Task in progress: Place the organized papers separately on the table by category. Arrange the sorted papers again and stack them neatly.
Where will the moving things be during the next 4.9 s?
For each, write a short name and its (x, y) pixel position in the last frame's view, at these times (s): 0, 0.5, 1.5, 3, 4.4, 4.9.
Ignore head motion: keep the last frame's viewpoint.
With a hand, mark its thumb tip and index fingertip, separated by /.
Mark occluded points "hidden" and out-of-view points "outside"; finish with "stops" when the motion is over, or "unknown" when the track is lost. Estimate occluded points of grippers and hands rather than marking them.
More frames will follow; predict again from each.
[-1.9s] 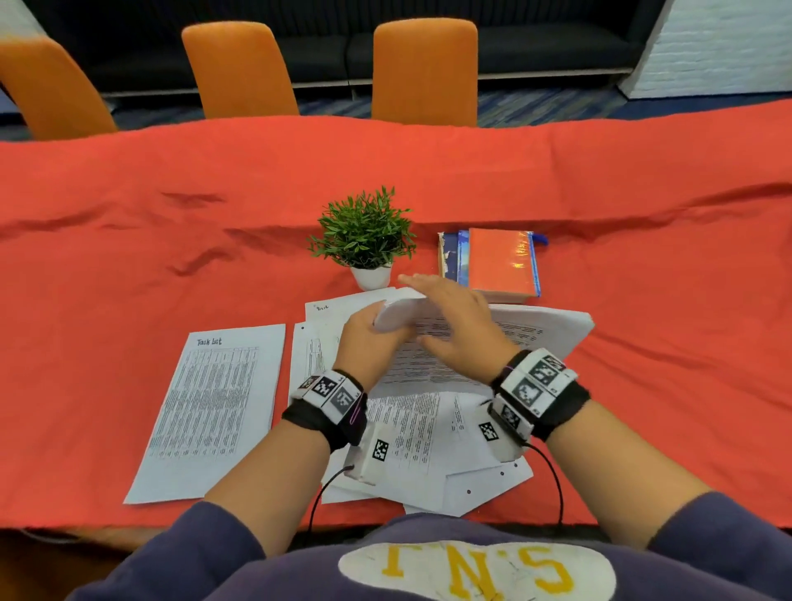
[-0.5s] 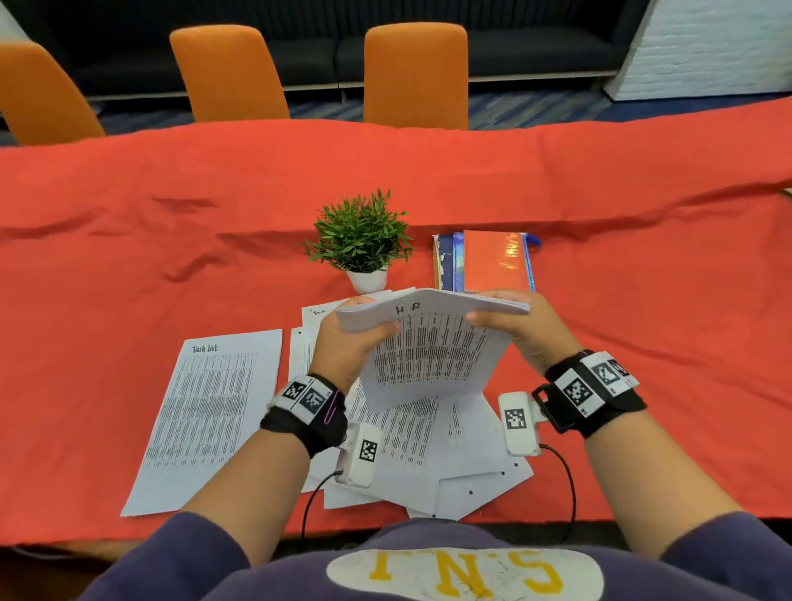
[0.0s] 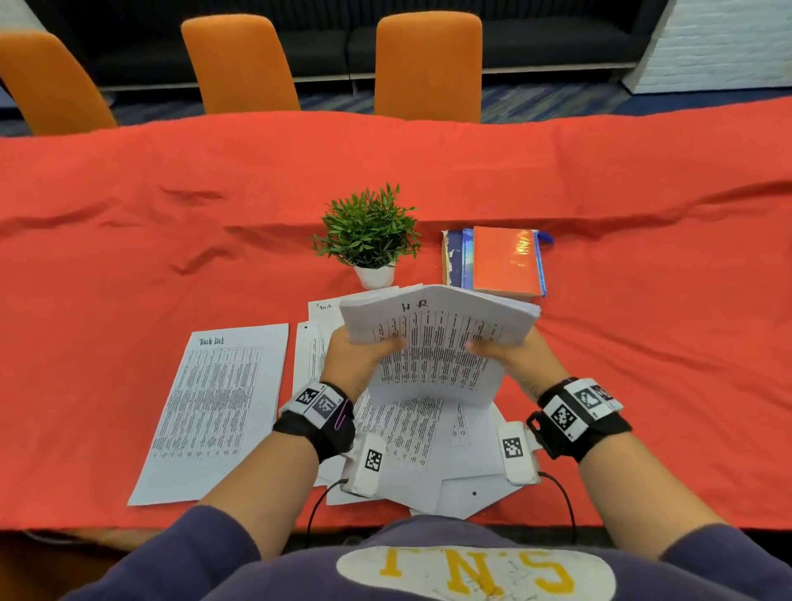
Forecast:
paper stack headed HR: (436, 347) (443, 346) (216, 381) (218, 406) stops
bunch of mixed printed sheets (Admin, IT, Task list): (411, 431) (411, 431) (411, 431) (348, 378) (469, 348) (479, 366)
left hand: (406, 343)/(396, 320) (394, 368)/(397, 358) (148, 403)/(163, 395) (352, 407)/(345, 388) (389, 366)/(389, 368) (409, 383)/(399, 367)
right hand: (468, 347)/(468, 317) (480, 378)/(471, 366) (264, 396)/(268, 391) (418, 413)/(461, 384) (513, 346)/(503, 341) (510, 385)/(504, 365)

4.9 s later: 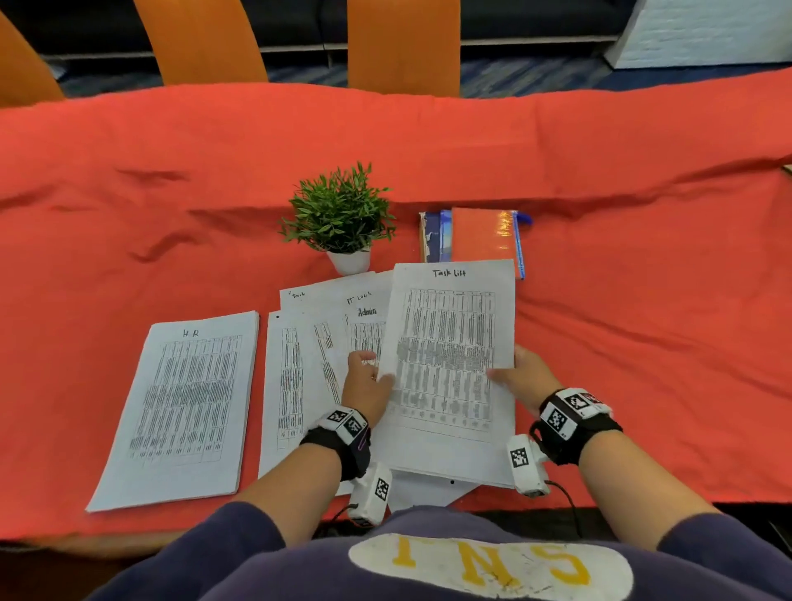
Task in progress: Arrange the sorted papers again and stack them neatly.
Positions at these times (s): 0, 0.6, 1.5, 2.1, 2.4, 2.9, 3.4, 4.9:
bunch of mixed printed sheets (Admin, IT, Task list): (445, 366) (501, 358) (492, 363) (500, 362) (520, 342) (502, 333) (434, 353) (522, 348)
left hand: (385, 373)/(374, 357) (368, 389)/(370, 381) (354, 387)/(352, 376) (363, 352)/(357, 353) (325, 325)/(322, 329) (353, 329)/(360, 302) (381, 355)/(368, 337) (384, 421)/(361, 406)
right hand: (487, 372)/(480, 352) (541, 372)/(537, 353) (534, 376)/(529, 356) (540, 373)/(538, 355) (558, 360)/(555, 339) (526, 329)/(518, 308) (489, 321)/(476, 332) (564, 363)/(564, 345)

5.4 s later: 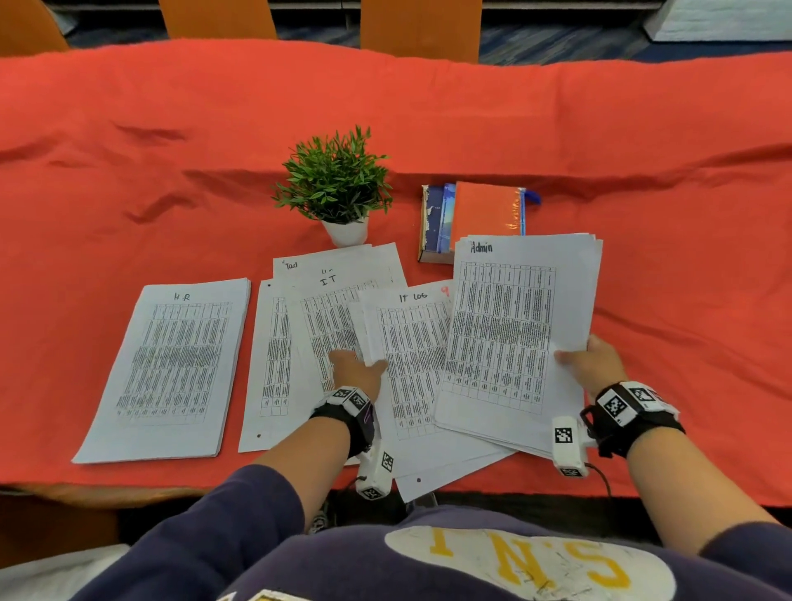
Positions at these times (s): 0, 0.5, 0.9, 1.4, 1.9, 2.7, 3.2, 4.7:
bunch of mixed printed sheets (Admin, IT, Task list): (514, 338) (541, 323) (520, 311) (423, 329) (473, 325) (470, 322) (477, 321) (513, 285)
left hand: (384, 361)/(354, 360) (336, 315)/(348, 298) (361, 302)/(364, 283) (362, 325)/(356, 301) (337, 367)/(293, 353) (312, 358)/(324, 354) (324, 357)/(314, 357) (280, 308)/(291, 290)
right hand: (557, 357)/(557, 336) (587, 343)/(588, 325) (537, 322)/(527, 301) (468, 330)/(462, 321) (513, 335)/(512, 326) (510, 331)/(511, 322) (514, 330)/(514, 319) (548, 299)/(550, 282)

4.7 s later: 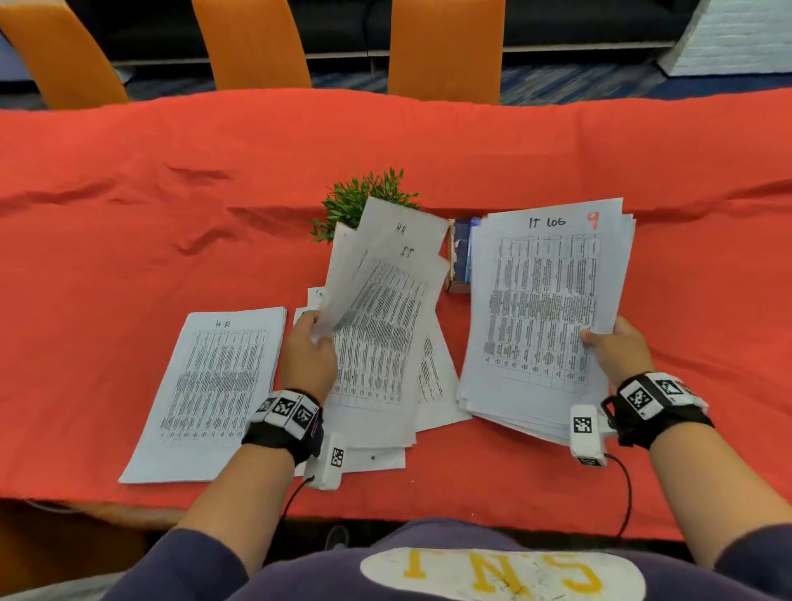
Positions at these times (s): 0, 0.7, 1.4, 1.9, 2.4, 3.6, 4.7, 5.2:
bunch of mixed printed sheets (Admin, IT, Task list): (544, 316) (462, 357) (478, 368) (491, 367) (484, 364) (513, 358) (466, 352) (465, 295)
left hand: (323, 337)/(333, 320) (401, 350)/(397, 329) (372, 372)/(354, 367) (341, 366)/(338, 373) (320, 386)/(309, 382) (330, 363)/(326, 362) (410, 351)/(392, 332) (398, 328)/(400, 299)
right hand: (581, 331)/(582, 314) (526, 358)/(513, 345) (520, 371)/(514, 351) (531, 372)/(530, 353) (525, 372)/(523, 352) (556, 368)/(555, 346) (535, 318)/(511, 332) (509, 329)/(510, 305)

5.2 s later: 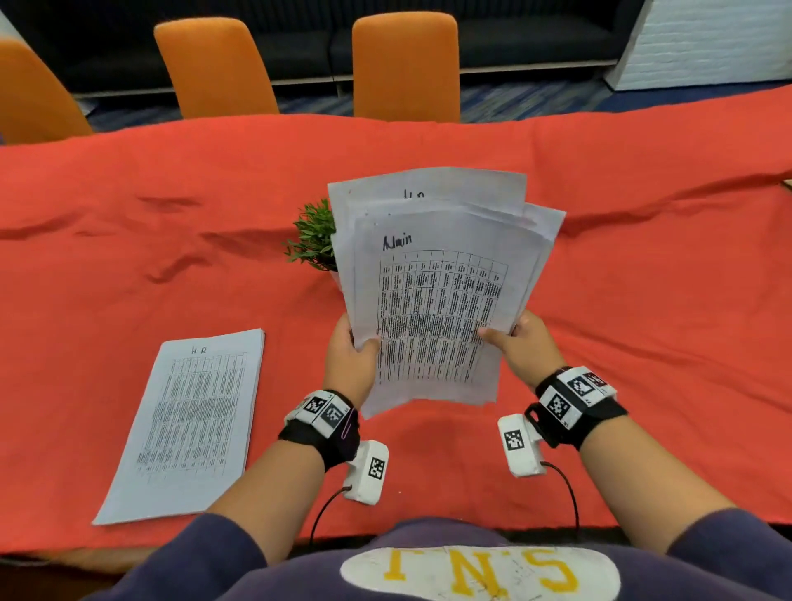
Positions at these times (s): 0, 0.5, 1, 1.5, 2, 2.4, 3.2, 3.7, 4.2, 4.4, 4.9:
bunch of mixed printed sheets (Admin, IT, Task list): (436, 304) (432, 325) (431, 333) (432, 330) (434, 331) (435, 331) (432, 338) (422, 266) (451, 336) (446, 345) (436, 362)
left hand: (374, 340)/(374, 312) (387, 322)/(381, 302) (390, 324)/(376, 301) (392, 334)/(380, 311) (392, 331)/(384, 310) (395, 329)/(388, 310) (391, 310)/(386, 293) (357, 274)/(346, 258) (360, 341)/(354, 322) (354, 361)/(353, 344) (369, 361)/(358, 346)
right hand: (480, 333)/(479, 309) (467, 325)/(468, 306) (464, 325)/(467, 299) (465, 314)/(470, 288) (491, 256)/(495, 263) (486, 260)/(496, 254) (465, 315)/(470, 291) (503, 323)/(500, 299) (523, 341)/(518, 322) (515, 356)/(515, 331) (494, 361)/(500, 344)

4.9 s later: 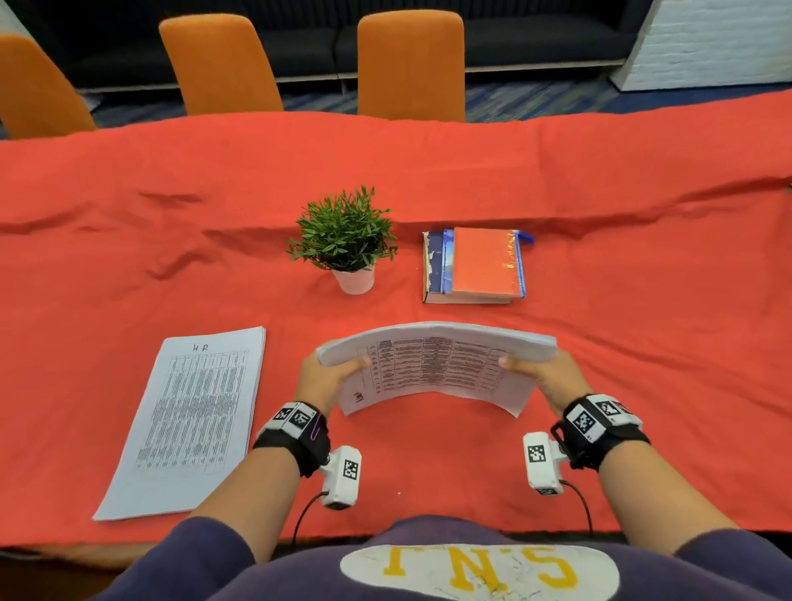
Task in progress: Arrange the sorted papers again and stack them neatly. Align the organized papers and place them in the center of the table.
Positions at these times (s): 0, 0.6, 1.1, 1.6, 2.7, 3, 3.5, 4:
bunch of mixed printed sheets (Admin, IT, Task list): (437, 363) (440, 351) (434, 310) (422, 331) (426, 345) (391, 330) (211, 368) (192, 419)
left hand: (370, 362)/(359, 346) (373, 349)/(368, 336) (364, 295)/(358, 292) (374, 306)/(369, 289) (377, 367)/(380, 348) (345, 358)/(344, 344) (159, 383)/(157, 377) (150, 430)/(141, 423)
right hand: (495, 363)/(502, 346) (508, 337)/(544, 297) (457, 292)/(461, 292) (455, 325)/(461, 303) (456, 366)/(454, 352) (424, 347)/(425, 334) (261, 367)/(267, 367) (234, 412)/(240, 410)

